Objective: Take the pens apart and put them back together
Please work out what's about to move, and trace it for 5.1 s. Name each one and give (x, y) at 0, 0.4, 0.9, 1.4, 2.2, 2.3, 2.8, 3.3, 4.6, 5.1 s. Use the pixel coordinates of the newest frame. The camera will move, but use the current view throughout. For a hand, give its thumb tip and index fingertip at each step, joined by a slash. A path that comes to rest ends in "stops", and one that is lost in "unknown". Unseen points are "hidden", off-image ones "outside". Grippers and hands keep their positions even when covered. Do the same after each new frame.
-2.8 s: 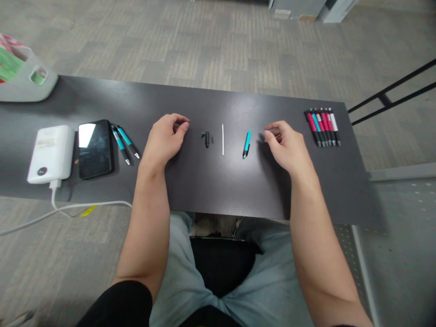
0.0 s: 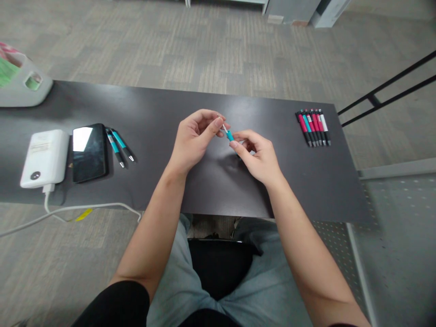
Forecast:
white ink refill: (225, 129) (224, 127) (227, 127) (235, 120) (224, 130) (223, 130) (223, 132) hidden (219, 137) (218, 135)
black pen grip: (200, 141) (200, 141) (200, 141) (200, 141) (200, 141) (200, 141) (200, 141) hidden (204, 122) (207, 124)
left hand: (234, 114)/(219, 123) (232, 113)/(218, 120) (236, 118)/(221, 123) (212, 136)/(207, 135) (217, 112)/(205, 117) (219, 113)/(207, 117) (221, 116)/(210, 119) (235, 136)/(219, 125) (209, 103)/(193, 113) (213, 106)/(195, 115)

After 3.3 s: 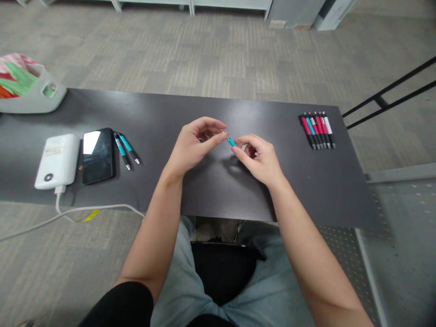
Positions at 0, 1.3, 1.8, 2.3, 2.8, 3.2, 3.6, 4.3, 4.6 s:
black pen grip: hidden (207, 126) (210, 128) (208, 127) (216, 132) (224, 136) (226, 137) stops
left hand: (237, 140)/(222, 129) (212, 108)/(196, 118) (216, 111)/(199, 119) (215, 110)/(197, 119) (221, 120)/(202, 124) (228, 135)/(209, 131) (232, 140)/(215, 135) stops

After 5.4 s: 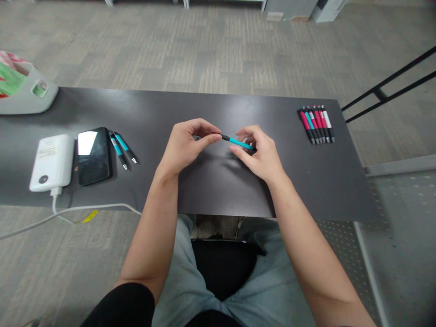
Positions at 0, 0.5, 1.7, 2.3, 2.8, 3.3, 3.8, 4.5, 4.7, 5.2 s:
small metal pen tip: (197, 139) (197, 139) (197, 139) (197, 139) (210, 126) (215, 131) (216, 131) (216, 132) (218, 133) hidden
left hand: (232, 139)/(216, 136) (232, 137)/(216, 136) (232, 136)/(220, 136) (206, 143)/(202, 124) (217, 123)/(206, 127) (224, 130)/(210, 131) (227, 129)/(212, 131) (226, 125)/(210, 139) (229, 127)/(213, 140) (220, 128)/(211, 140)

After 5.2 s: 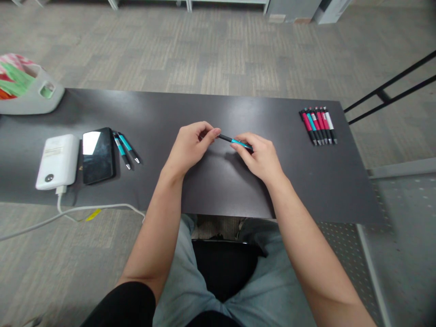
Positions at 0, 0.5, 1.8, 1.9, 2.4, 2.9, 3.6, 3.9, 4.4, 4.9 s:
teal pen barrel: (236, 143) (237, 143) (294, 114) (303, 119) (300, 124) (301, 124) (304, 128) stops
teal pen barrel: (127, 146) (127, 146) (127, 146) (127, 146) (127, 146) (127, 146) (127, 146) (127, 146) (161, 127) (230, 87)
left hand: (222, 129)/(213, 141) (221, 130)/(216, 139) (240, 149)/(236, 151) (239, 151)/(234, 152) stops
right hand: (230, 144)/(228, 146) (228, 145)/(229, 145) (283, 126)/(288, 123) (298, 128)/(303, 129) (300, 133)/(304, 136) (303, 134)/(310, 135) (150, 147)/(147, 141) (128, 143)/(129, 132) (130, 148)/(137, 146) (217, 98)/(231, 92)

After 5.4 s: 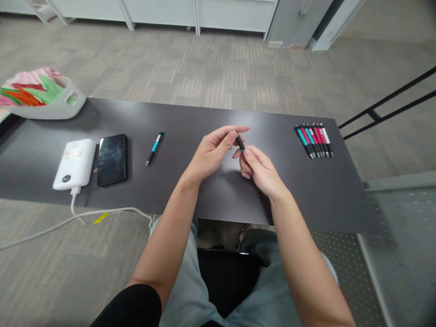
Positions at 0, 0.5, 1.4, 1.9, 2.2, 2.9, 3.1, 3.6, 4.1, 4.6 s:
teal pen barrel: (245, 153) (251, 147) (254, 149) (254, 150) (249, 150) (246, 143) (247, 144) (249, 150) (245, 147) (255, 154)
black pen grip: (240, 143) (241, 138) (243, 140) (244, 142) (241, 142) (238, 134) (237, 134) (236, 136) (234, 135) (223, 128)
left hand: (245, 127)/(245, 131) (239, 122)/(240, 131) (225, 124)/(221, 125) (210, 151)/(208, 145) (239, 140)/(235, 132) (253, 134)/(241, 136) (256, 136)/(241, 138) (255, 135)/(237, 140) (249, 131)/(233, 140) (227, 116)/(223, 125)
right hand: (238, 145)/(236, 160) (239, 146)/(236, 151) (246, 149)/(246, 147) (246, 149)/(249, 150) (241, 146)/(241, 153) (240, 143)/(239, 152) (237, 145)/(238, 151) (233, 148)/(239, 148) (238, 142)/(235, 149) (238, 143)/(239, 151)

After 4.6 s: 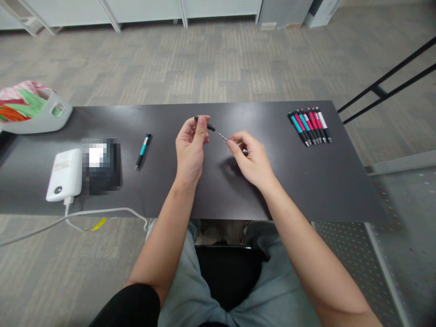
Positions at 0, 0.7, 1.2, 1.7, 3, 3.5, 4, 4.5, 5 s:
teal pen barrel: (242, 149) (257, 146) (251, 149) (244, 152) (250, 153) (263, 143) (251, 149) (246, 148) (247, 146)
black pen grip: (206, 124) (214, 142) hidden hidden hidden hidden (209, 149) stops
white ink refill: (222, 136) (238, 134) (231, 140) (224, 147) (234, 149) (226, 141) (226, 147) stops
left hand: (207, 112)/(207, 122) (222, 152)/(221, 146) (218, 156)/(221, 154) (227, 152)/(222, 142) (228, 149)/(228, 150) (216, 150)/(220, 149) (224, 159)/(229, 155) (194, 139)/(196, 138) (197, 139)/(198, 138)
right hand: (223, 139)/(227, 146) (236, 139)/(244, 144) (230, 143)/(238, 148) (228, 150)/(231, 154) (235, 151)/(237, 154) (248, 141)/(250, 143) (243, 153)/(247, 145) (244, 153)/(241, 136) (243, 153)/(238, 134)

